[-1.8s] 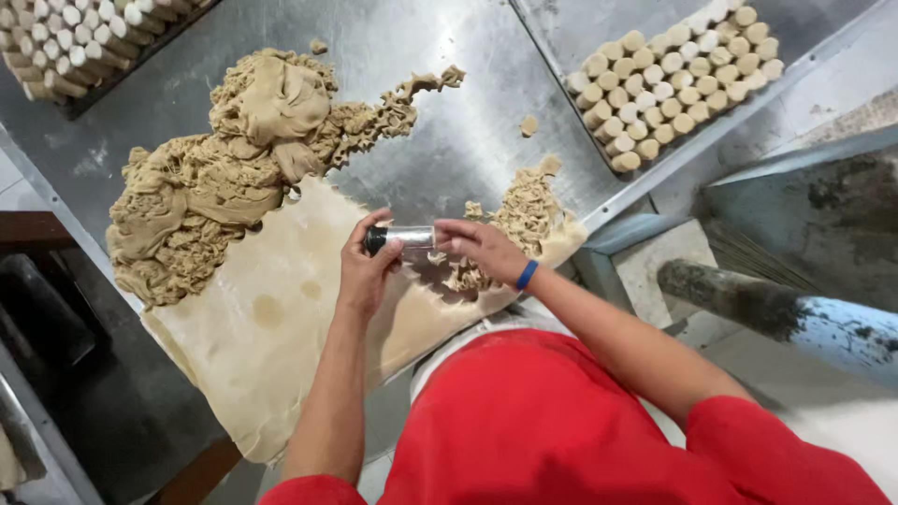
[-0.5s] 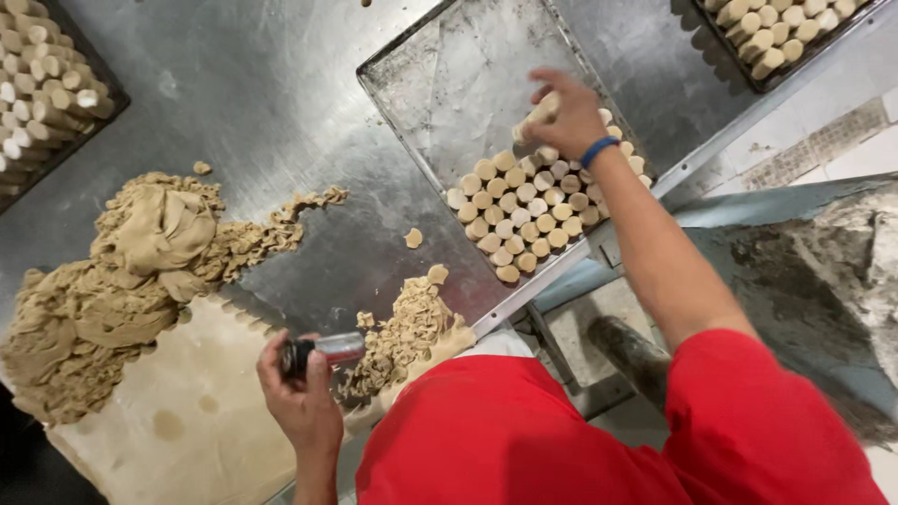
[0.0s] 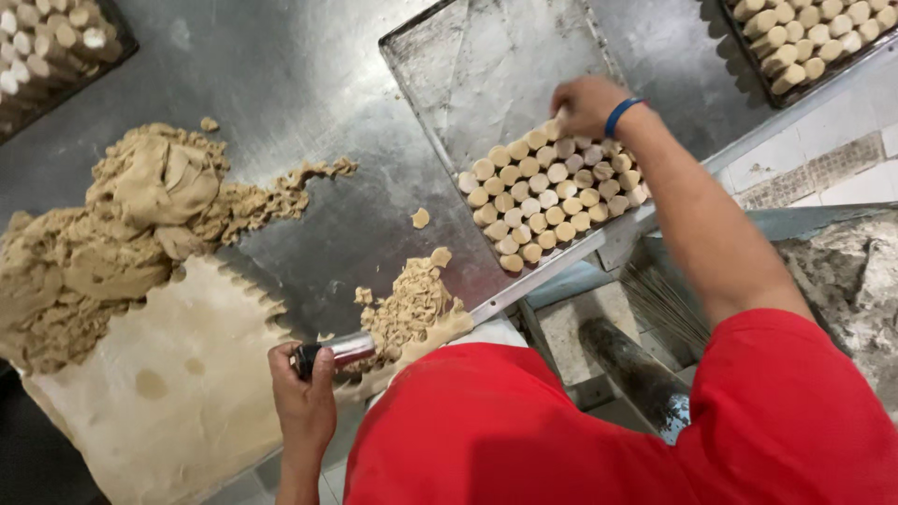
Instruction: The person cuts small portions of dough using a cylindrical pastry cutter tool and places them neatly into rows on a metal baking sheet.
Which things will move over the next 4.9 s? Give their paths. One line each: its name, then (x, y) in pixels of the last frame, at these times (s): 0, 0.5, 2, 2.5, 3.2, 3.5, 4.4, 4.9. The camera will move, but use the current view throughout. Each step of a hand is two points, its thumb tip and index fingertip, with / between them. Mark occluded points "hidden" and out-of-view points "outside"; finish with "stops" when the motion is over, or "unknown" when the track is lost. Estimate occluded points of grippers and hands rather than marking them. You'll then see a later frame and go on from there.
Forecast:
metal cylindrical pastry cutter with black top: (334, 353) (226, 352) (270, 311) (246, 295) (289, 303) (309, 290) (336, 335) (342, 341)
stack of round dough pieces: hidden hidden hidden hidden hidden (371, 240) (607, 98) (453, 159)
left hand: (327, 349)/(306, 346) (241, 355)/(215, 360) (265, 330)/(261, 314) (255, 304)/(231, 294) (292, 313)/(251, 280) (331, 290)/(279, 266) (336, 333)/(305, 311) (339, 346)/(319, 334)
right hand: (559, 129)/(555, 109) (425, 180)/(417, 157) (283, 287)/(268, 275) (267, 298)/(257, 277) (322, 294)/(299, 281) (394, 217)/(354, 211) (603, 92)/(596, 84) (450, 161)/(441, 153)

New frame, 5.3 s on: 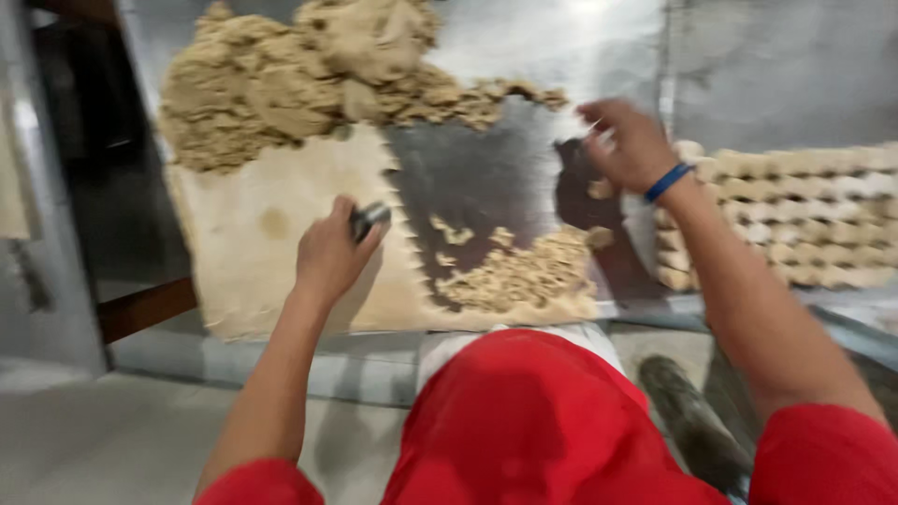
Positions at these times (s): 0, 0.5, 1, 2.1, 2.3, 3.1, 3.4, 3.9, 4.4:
metal cylindrical pastry cutter with black top: (370, 219) (384, 174) (353, 171) (357, 153) (368, 151) (449, 198) (517, 223) (516, 278) (473, 282)
stack of round dough pieces: hidden hidden hidden hidden hidden hidden (539, 184) (688, 137) (736, 124)
left hand: (379, 229)/(352, 215) (385, 187)/(378, 164) (363, 188)/(349, 165) (364, 165)/(350, 142) (374, 161)/(363, 140) (465, 211)/(436, 162) (533, 236)/(489, 185) (522, 279)/(504, 239) (474, 288)/(451, 256)
right hand: (588, 143)/(581, 117) (406, 193)/(405, 166) (412, 169)/(404, 146) (411, 178)/(400, 152) (393, 185)/(381, 163) (492, 190)/(462, 166) (578, 170)/(537, 143) (685, 144)/(687, 107) (731, 121)/(729, 102)

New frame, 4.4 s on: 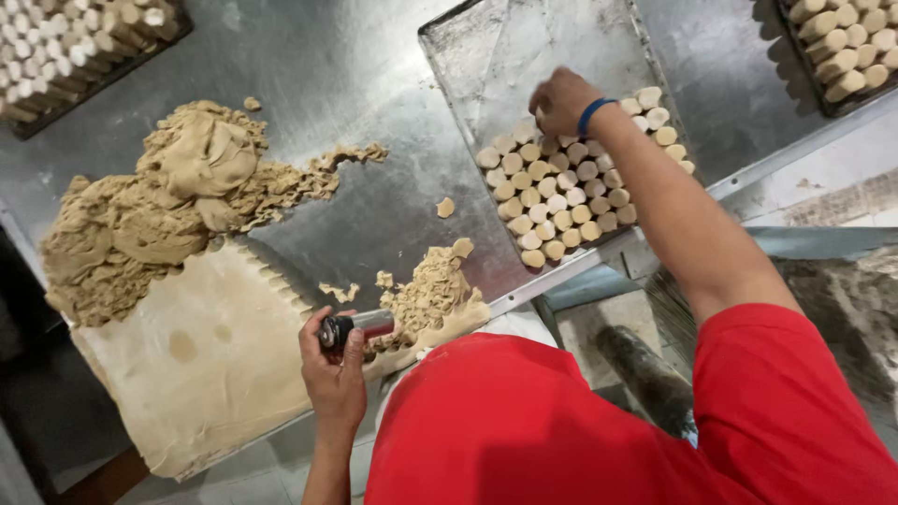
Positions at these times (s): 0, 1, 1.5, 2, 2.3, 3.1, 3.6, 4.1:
metal cylindrical pastry cutter with black top: (355, 328) (329, 368) (343, 366) (323, 359) (323, 357) (301, 351) (324, 335) (330, 330)
left hand: (354, 333)/(329, 313) (336, 373)/(315, 367) (346, 371)/(334, 362) (329, 364)/(315, 362) (327, 368)/(310, 357) (309, 359)/(288, 352) (333, 339)/(318, 329) (323, 345)/(317, 314)
right hand: (535, 118)/(529, 105) (362, 348)/(361, 341) (354, 352)/(354, 345) (365, 352)/(359, 336) (350, 347)/(342, 329) (357, 335)/(346, 321) (342, 342)/(341, 332) (372, 328)/(362, 307)

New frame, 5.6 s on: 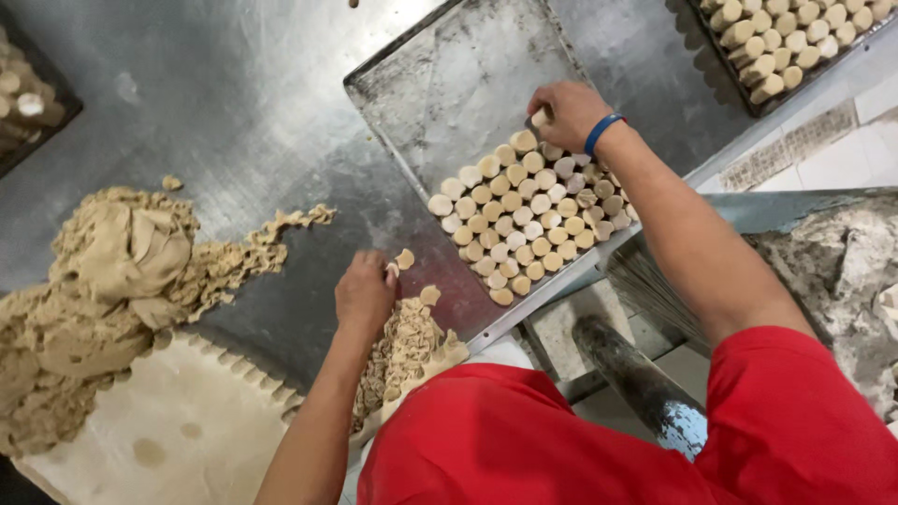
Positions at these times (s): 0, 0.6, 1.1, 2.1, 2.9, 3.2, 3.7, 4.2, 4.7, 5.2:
metal cylindrical pastry cutter with black top: (389, 272) (400, 261) (294, 436) (298, 390) (281, 384) (264, 399) (263, 375) (299, 363) (306, 397) (306, 398)
stack of round dough pieces: (542, 118) (503, 145) hidden hidden hidden hidden hidden hidden hidden hidden
left hand: (394, 267)/(385, 262) (426, 261)/(415, 241) (282, 412)/(283, 410) (306, 392)/(293, 384) (291, 388)/(273, 381) (268, 411)/(250, 399) (274, 380)/(250, 371) (308, 360)/(288, 345) (335, 397)/(286, 377) (291, 391)/(271, 369)
right hand: (538, 130)/(533, 116) (503, 142)/(505, 137) (472, 154)/(473, 138) (312, 377)/(309, 368) (296, 376)/(294, 367) (312, 370)/(292, 358) (284, 377)/(276, 359) (336, 370)/(323, 339) (357, 279)/(337, 274) (477, 201)/(462, 144)

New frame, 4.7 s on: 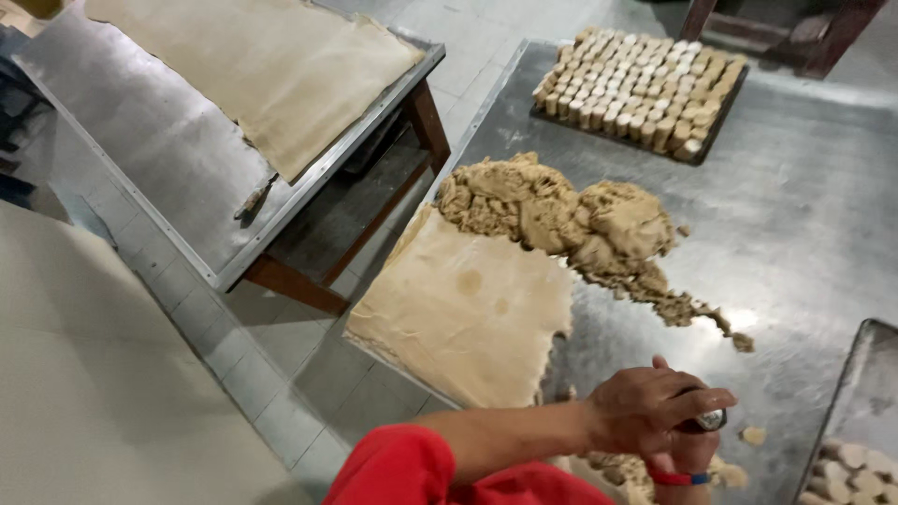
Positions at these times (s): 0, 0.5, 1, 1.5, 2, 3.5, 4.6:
metal cylindrical pastry cutter with black top: (702, 417) (636, 407) (618, 420) (607, 427) (547, 413) (553, 317) (555, 312)
stack of round dough pieces: hidden (875, 471) outside outside (831, 432) hidden hidden
left hand: (708, 442)/(736, 398) (644, 393)/(641, 366) (625, 407)/(616, 378) (615, 413)/(604, 386) (547, 402)/(541, 386) (547, 328)/(545, 306) (557, 320)/(556, 302)
right hand: (698, 401)/(681, 380) (891, 502)/outside outside outside (835, 436)/(829, 406) (578, 350)/(583, 335) (562, 321)/(570, 313)

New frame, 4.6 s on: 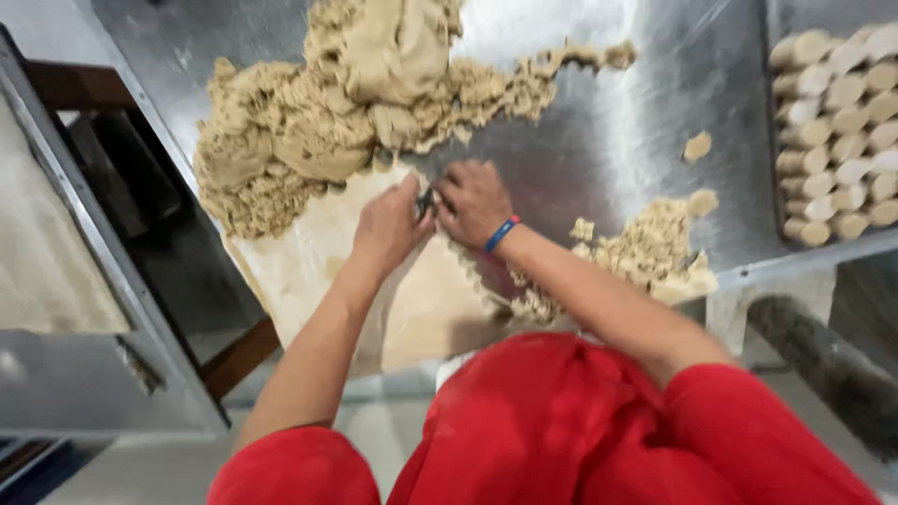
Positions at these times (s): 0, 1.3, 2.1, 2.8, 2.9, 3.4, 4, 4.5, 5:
metal cylindrical pastry cutter with black top: (424, 203) (519, 325) (505, 322) (406, 180) (407, 177) (471, 244) (461, 321) (484, 329) (466, 326)
stack of round dough pieces: hidden (835, 43) outside hidden hidden hidden hidden hidden hidden
left hand: (434, 208)/(415, 193) (526, 322)/(492, 290) (520, 328)/(482, 320) (414, 191)/(396, 173) (415, 191)/(399, 170) (473, 257)/(464, 234) (469, 329)/(450, 313) (489, 330)/(480, 320) (468, 334)/(449, 326)
right hand: (438, 203)/(438, 187) (816, 47)/(825, 18) outside (484, 221)/(473, 203) (464, 216)/(450, 200) (508, 219)/(498, 201) (503, 332)/(499, 293) (499, 334)/(499, 300) (514, 346)/(516, 314)

